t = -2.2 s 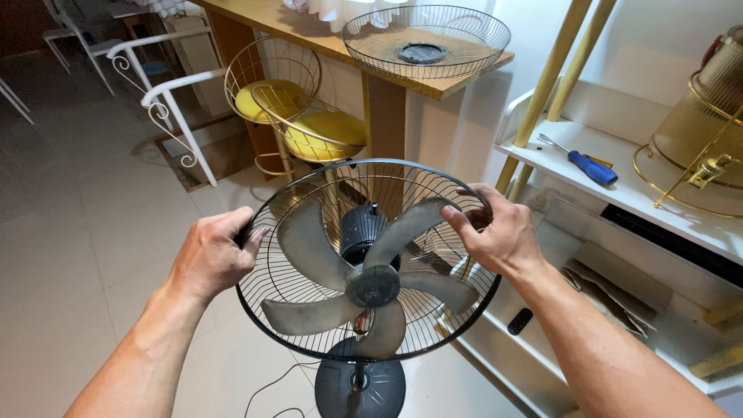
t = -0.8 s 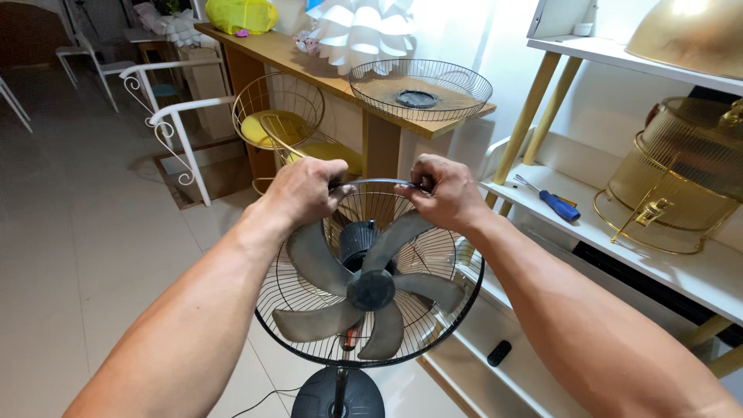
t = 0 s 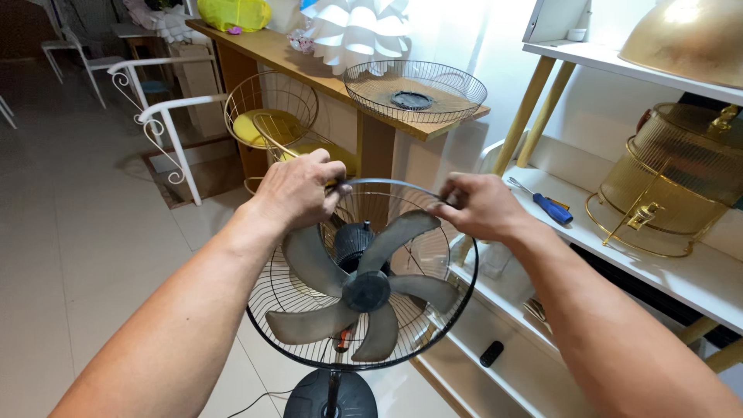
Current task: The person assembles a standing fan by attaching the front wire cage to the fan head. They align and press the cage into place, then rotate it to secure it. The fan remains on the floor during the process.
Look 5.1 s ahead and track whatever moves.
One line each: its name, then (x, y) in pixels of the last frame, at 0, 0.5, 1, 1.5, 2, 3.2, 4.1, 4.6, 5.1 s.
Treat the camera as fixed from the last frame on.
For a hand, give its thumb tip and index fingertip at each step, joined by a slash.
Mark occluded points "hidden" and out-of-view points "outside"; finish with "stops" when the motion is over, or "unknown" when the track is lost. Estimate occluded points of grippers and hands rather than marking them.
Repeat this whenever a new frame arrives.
black standing fan: (366, 290) (367, 286) (370, 286) (366, 285) (361, 280) (361, 290) (368, 298) (354, 281) (386, 298)
left hand: (344, 191)/(338, 180) (327, 197)/(339, 189) (327, 199)/(337, 189) (332, 193)/(327, 171) (326, 343)/(322, 340) (342, 360)/(341, 359) (342, 366)/(342, 365) (301, 351)/(302, 349) unknown
right hand: (433, 212)/(446, 206) (459, 266)/(470, 266) (441, 312)/(441, 315) (426, 310)/(437, 335) (394, 342)/(391, 345) (374, 360)/(372, 361) (366, 367)/(363, 374) (413, 339)/(413, 333) (485, 312)/(470, 304)

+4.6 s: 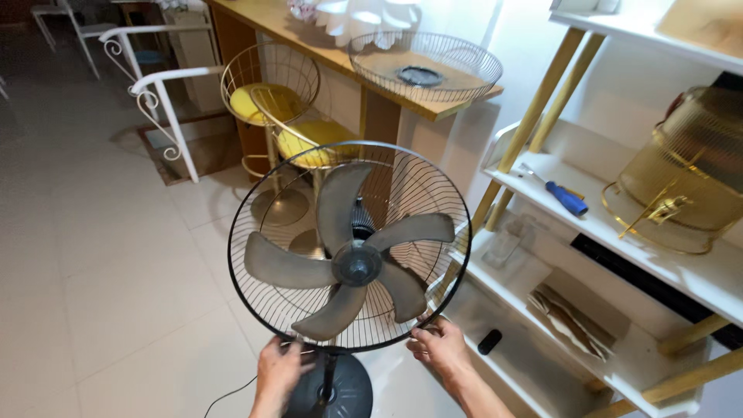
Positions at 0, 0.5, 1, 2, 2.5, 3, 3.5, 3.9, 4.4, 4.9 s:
black standing fan: (355, 265) (387, 282) stops
front wire fan cage with black logo disc: (421, 71) (421, 71) (421, 71) (419, 69) (409, 43) (368, 82) (386, 340) (402, 340) (380, 305) (374, 288)
right hand: (416, 331)/(416, 324) (493, 305)/(477, 296) (480, 124)/(476, 111) (461, 69)/(473, 100) (481, 38)/(487, 53) (562, 69)/(531, 97) (399, 222)/(426, 219) (499, 204)/(526, 156) (487, 314)/(516, 260) (463, 303)/(499, 252)

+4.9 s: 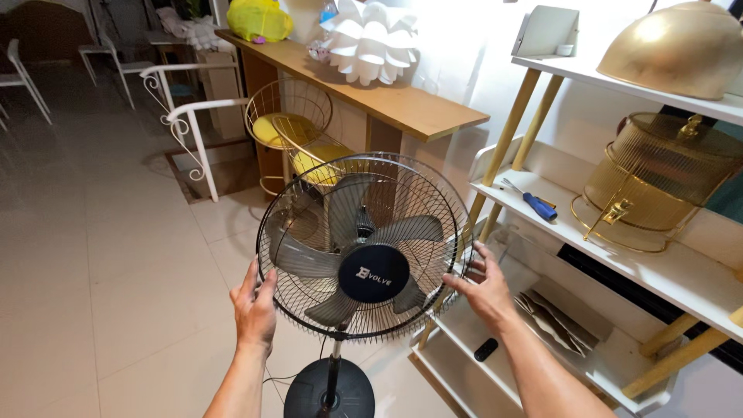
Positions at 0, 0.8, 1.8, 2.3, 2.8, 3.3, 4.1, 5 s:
black standing fan: (358, 255) (360, 259) (361, 259) (363, 265) (353, 267) (361, 274) (359, 263) (359, 263)
front wire fan cage with black logo disc: (373, 269) (366, 272) (363, 277) (404, 317) (535, 322) (529, 314) (484, 314) (363, 291)
left hand: (272, 275)/(256, 262) (275, 271)/(257, 256) (288, 272)/(253, 264) (273, 328)/(287, 322) (384, 308)/(384, 297) (374, 330)/(374, 328) (326, 341)/(326, 341) (259, 270)/(251, 256)
right hand: (444, 280)/(475, 243) (435, 281)/(464, 249) (450, 270)/(457, 253) (527, 256)/(512, 270) (685, 205)/(645, 225) (689, 217)/(667, 247) (622, 217)/(595, 238) (468, 236)/(465, 256)

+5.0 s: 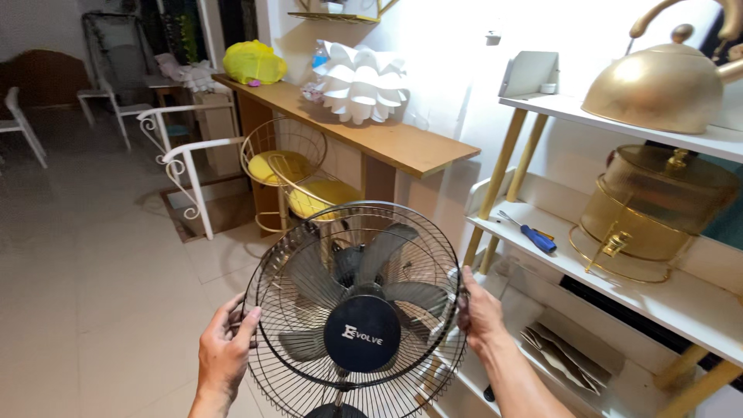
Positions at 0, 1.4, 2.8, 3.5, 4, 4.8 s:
front wire fan cage with black logo disc: (362, 331) (364, 315) (358, 321) (364, 328) (365, 331) (377, 321)
left hand: (255, 313)/(246, 297) (272, 296)/(256, 284) (269, 301)/(250, 290) (274, 306)/(256, 291) (276, 308)/(258, 293) (259, 310)/(264, 302)
right hand: (466, 269)/(464, 289) (461, 268)/(463, 266) (465, 271)/(456, 270) (471, 281)/(460, 281) (448, 304)/(449, 283) (447, 300)/(456, 275)

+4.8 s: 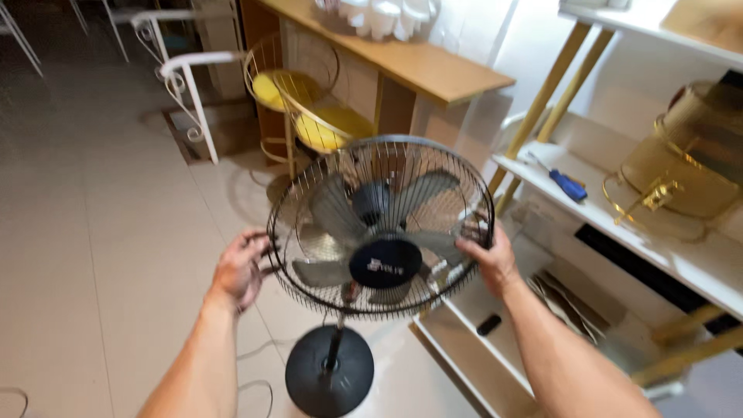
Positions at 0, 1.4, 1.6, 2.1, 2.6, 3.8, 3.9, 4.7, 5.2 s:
front wire fan cage with black logo disc: (384, 260) (397, 266) (397, 269) (401, 269) (397, 266) (392, 265) stops
left hand: (261, 243)/(265, 235) (276, 258)/(267, 262) (274, 261)/(272, 265) (277, 263)/(265, 271) (273, 262)/(268, 261) (271, 259)/(277, 261) (269, 261)/(276, 262) (267, 263)/(273, 265) (273, 258)/(271, 241)

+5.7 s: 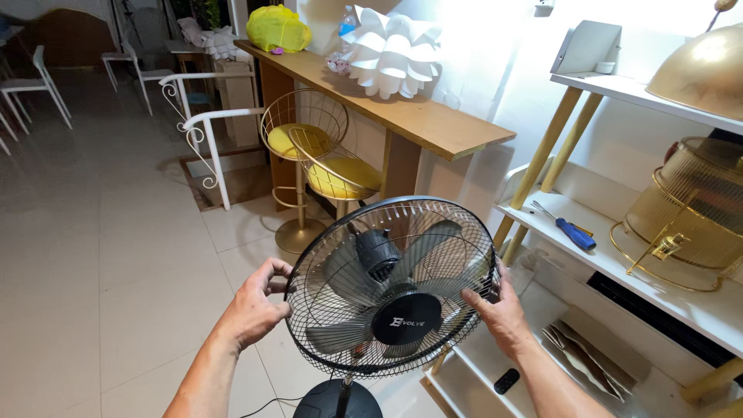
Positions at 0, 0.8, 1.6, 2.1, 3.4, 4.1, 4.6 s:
left hand: (288, 305)/(291, 277) (289, 277)/(298, 247) (337, 236)/(331, 224) (337, 249)/(328, 239) (336, 230)/(332, 235) (321, 239)/(331, 226) (341, 265)/(332, 251)
right hand: (462, 294)/(491, 258) (447, 300)/(491, 249) stops

